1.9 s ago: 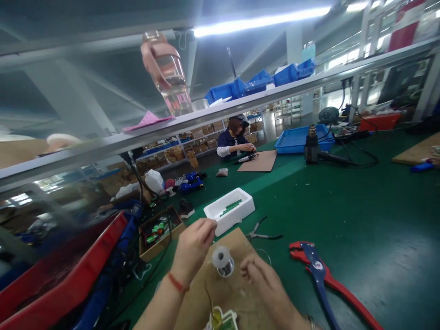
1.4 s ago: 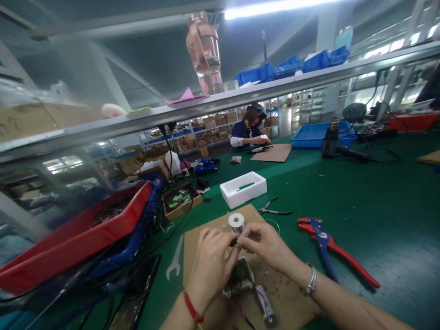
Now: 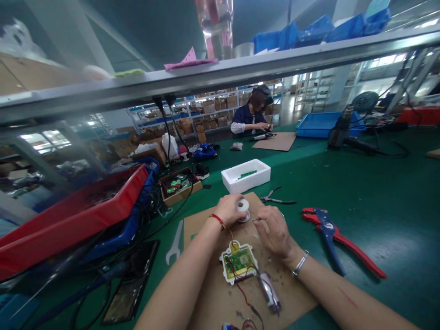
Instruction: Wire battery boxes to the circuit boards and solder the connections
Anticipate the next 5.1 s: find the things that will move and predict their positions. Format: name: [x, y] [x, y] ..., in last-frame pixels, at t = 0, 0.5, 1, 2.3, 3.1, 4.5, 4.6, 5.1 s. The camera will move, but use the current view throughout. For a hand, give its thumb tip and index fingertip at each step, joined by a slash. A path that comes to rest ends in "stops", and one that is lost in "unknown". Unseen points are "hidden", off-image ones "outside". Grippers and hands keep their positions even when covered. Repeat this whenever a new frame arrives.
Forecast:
white solder wire spool: [243, 210] [195, 235] [209, 266] [212, 265] stops
small square green circuit board: hidden hidden [240, 228] [210, 264] [208, 274] [213, 269] stops
white-framed circuit board with wired batteries: [239, 263] [239, 263] [239, 263] [239, 263] [240, 263] [243, 260] [242, 261] [255, 262]
left hand: [248, 210]/[243, 198] [199, 237]/[198, 218] [218, 270]/[212, 235] [209, 274]/[212, 259] [214, 276]/[215, 271] [207, 275]/[205, 259] [210, 276]/[206, 258] [214, 278]/[205, 258]
right hand: [257, 221]/[254, 221] [254, 221]/[253, 220] [240, 225]/[246, 231] [236, 238]/[236, 243] [238, 241]/[238, 245] [226, 242]/[228, 245] [224, 242]/[227, 243] [234, 242]/[240, 252]

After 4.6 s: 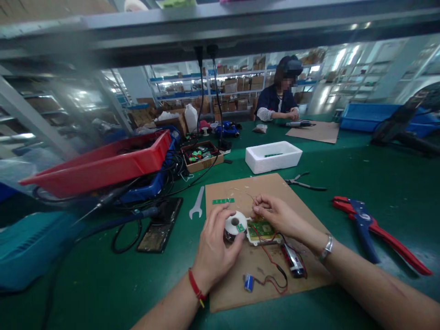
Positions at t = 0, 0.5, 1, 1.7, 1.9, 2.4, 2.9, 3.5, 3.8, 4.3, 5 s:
white solder wire spool: [235, 226] [237, 227] [245, 232] stops
small square green circuit board: [241, 227] [243, 228] [251, 235] [255, 230] stops
white-framed circuit board with wired batteries: [263, 229] [277, 232] [287, 240] [280, 245] [281, 247] [282, 248] [281, 243] [278, 242] stops
blue soldering iron: [143, 214] [143, 214] [143, 214] [143, 214] [143, 214] [143, 214] [143, 214] [143, 214] [123, 224] [108, 296] [84, 312]
left hand: [239, 232]/[236, 215] [242, 235]/[235, 216] [250, 243]/[250, 232] [252, 229]/[253, 217] [261, 216]/[261, 215] [263, 209]/[262, 217] [247, 204]/[245, 211] [146, 218]/[132, 216] [144, 211]/[138, 216] [118, 284]/[116, 284] [84, 318]/[89, 299]
right hand: [253, 207]/[254, 209] [264, 208]/[268, 219] [267, 217]/[272, 228] [263, 217]/[263, 224] [265, 218]/[264, 225] [267, 234]/[265, 228] [267, 217]/[269, 223] [261, 220]/[260, 224] stops

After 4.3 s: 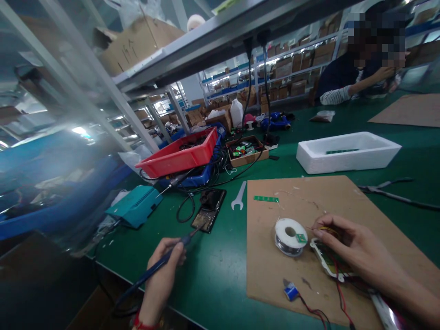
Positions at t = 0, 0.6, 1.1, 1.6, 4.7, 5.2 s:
blue soldering iron: [175, 249] [164, 254] [239, 208] [276, 223] hidden [268, 236]
left hand: [181, 243]/[180, 243] [165, 257]/[167, 246] [253, 215]/[252, 203] [295, 236]/[294, 229] unknown

